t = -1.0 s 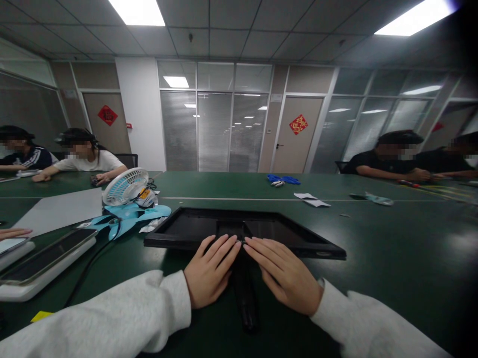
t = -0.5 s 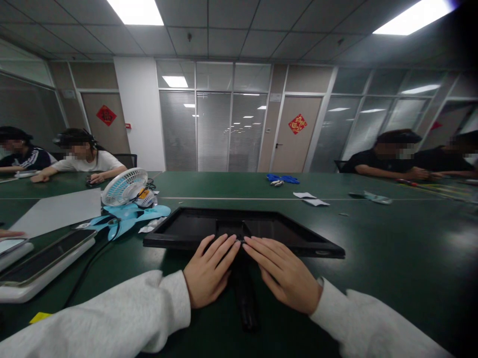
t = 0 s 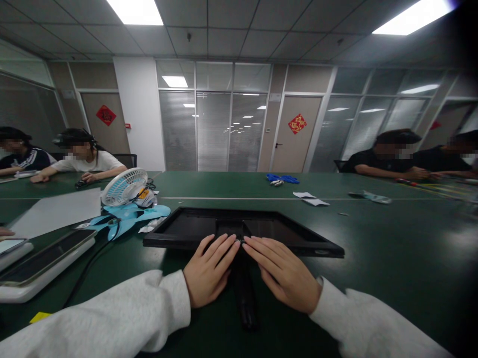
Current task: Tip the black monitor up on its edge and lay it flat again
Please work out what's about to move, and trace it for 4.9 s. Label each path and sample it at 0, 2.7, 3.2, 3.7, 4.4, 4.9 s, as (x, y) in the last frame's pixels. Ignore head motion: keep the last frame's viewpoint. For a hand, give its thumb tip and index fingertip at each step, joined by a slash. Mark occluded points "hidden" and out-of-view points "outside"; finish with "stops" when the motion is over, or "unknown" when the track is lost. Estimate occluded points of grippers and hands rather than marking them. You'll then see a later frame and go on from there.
black LG monitor: (240, 232) hidden (238, 227) (238, 226) (235, 217) (233, 222)

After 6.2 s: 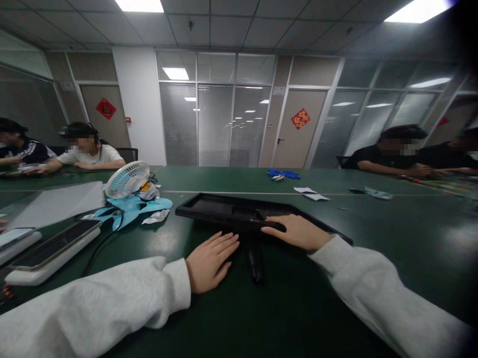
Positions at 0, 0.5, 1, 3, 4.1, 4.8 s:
black LG monitor: (254, 217) (308, 210) (340, 215) (356, 216) (355, 214) (307, 205)
left hand: (229, 264)/(242, 245) (232, 266)/(239, 250) (231, 265)/(239, 249) (237, 270)/(244, 254) stops
right hand: (265, 229)/(264, 222) (299, 211)/(311, 211) (325, 208)/(341, 214) (352, 208)/(357, 217) (324, 215)/(334, 208) (288, 222)/(290, 209)

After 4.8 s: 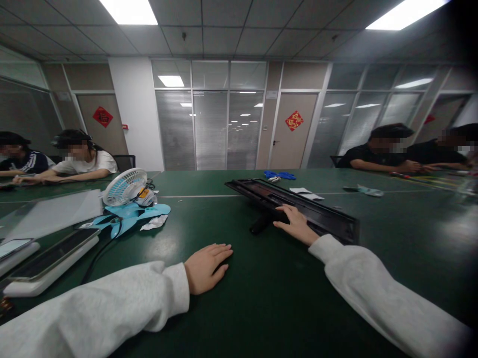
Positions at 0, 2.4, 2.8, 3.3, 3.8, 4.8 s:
black LG monitor: (291, 206) (234, 219) (229, 219) (224, 216) stops
right hand: (275, 222)/(276, 210) (253, 287)/(228, 260) (263, 225)/(261, 218) (260, 224)/(258, 219) (260, 224)/(259, 219) (259, 218)/(265, 219)

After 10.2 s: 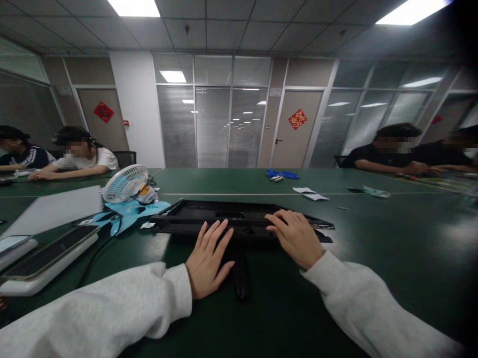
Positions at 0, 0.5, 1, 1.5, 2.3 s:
right hand: (269, 226)/(267, 218) (269, 227)/(266, 221) (264, 238)/(258, 224) (261, 242)/(251, 226) (260, 242)/(251, 226)

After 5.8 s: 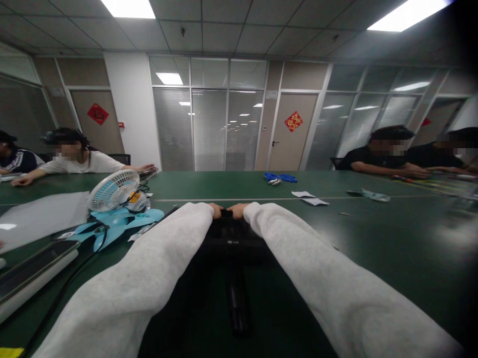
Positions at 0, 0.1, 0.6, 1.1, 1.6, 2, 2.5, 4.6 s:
black LG monitor: (232, 231) (232, 231) (228, 244) (227, 249) (230, 254) (244, 244) (321, 232) hidden
right hand: (226, 218)/(227, 215) (225, 218)/(227, 215) (245, 261)/(239, 256) (249, 280)/(244, 259) (251, 283)/(246, 262) (261, 267)/(259, 251) (312, 236)/(321, 237) unknown

